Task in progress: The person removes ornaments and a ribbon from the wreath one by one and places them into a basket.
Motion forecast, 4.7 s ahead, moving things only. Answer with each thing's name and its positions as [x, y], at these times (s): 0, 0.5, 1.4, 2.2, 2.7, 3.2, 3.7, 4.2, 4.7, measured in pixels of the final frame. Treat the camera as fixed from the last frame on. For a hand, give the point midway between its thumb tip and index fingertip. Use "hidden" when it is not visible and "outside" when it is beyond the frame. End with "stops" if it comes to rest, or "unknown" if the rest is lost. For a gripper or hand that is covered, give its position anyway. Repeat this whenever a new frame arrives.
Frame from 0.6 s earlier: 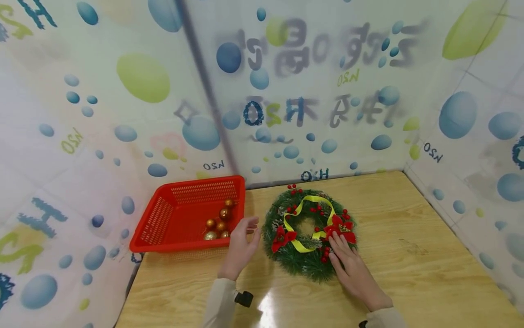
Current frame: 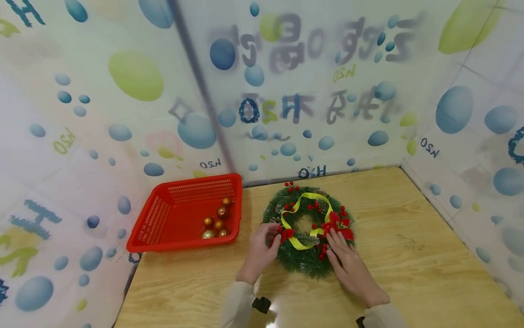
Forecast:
yellow ribbon: [305, 219] [305, 219] [311, 212] [313, 208] [311, 208] [313, 210] [313, 211] [312, 211] [307, 199]
left hand: [276, 231] [293, 243] [298, 213] [301, 195] [303, 192] [306, 195] [307, 199] [305, 197] [298, 183]

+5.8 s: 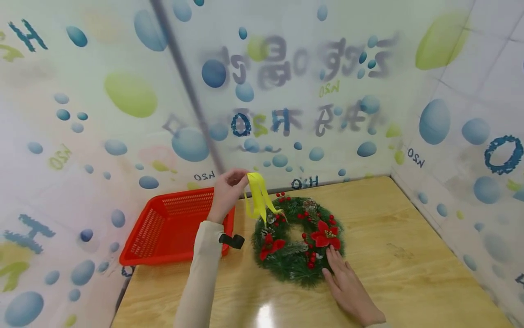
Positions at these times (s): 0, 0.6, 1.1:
yellow ribbon: [260, 197] [200, 202] [179, 214]
left hand: [244, 175] [182, 186] [163, 198]

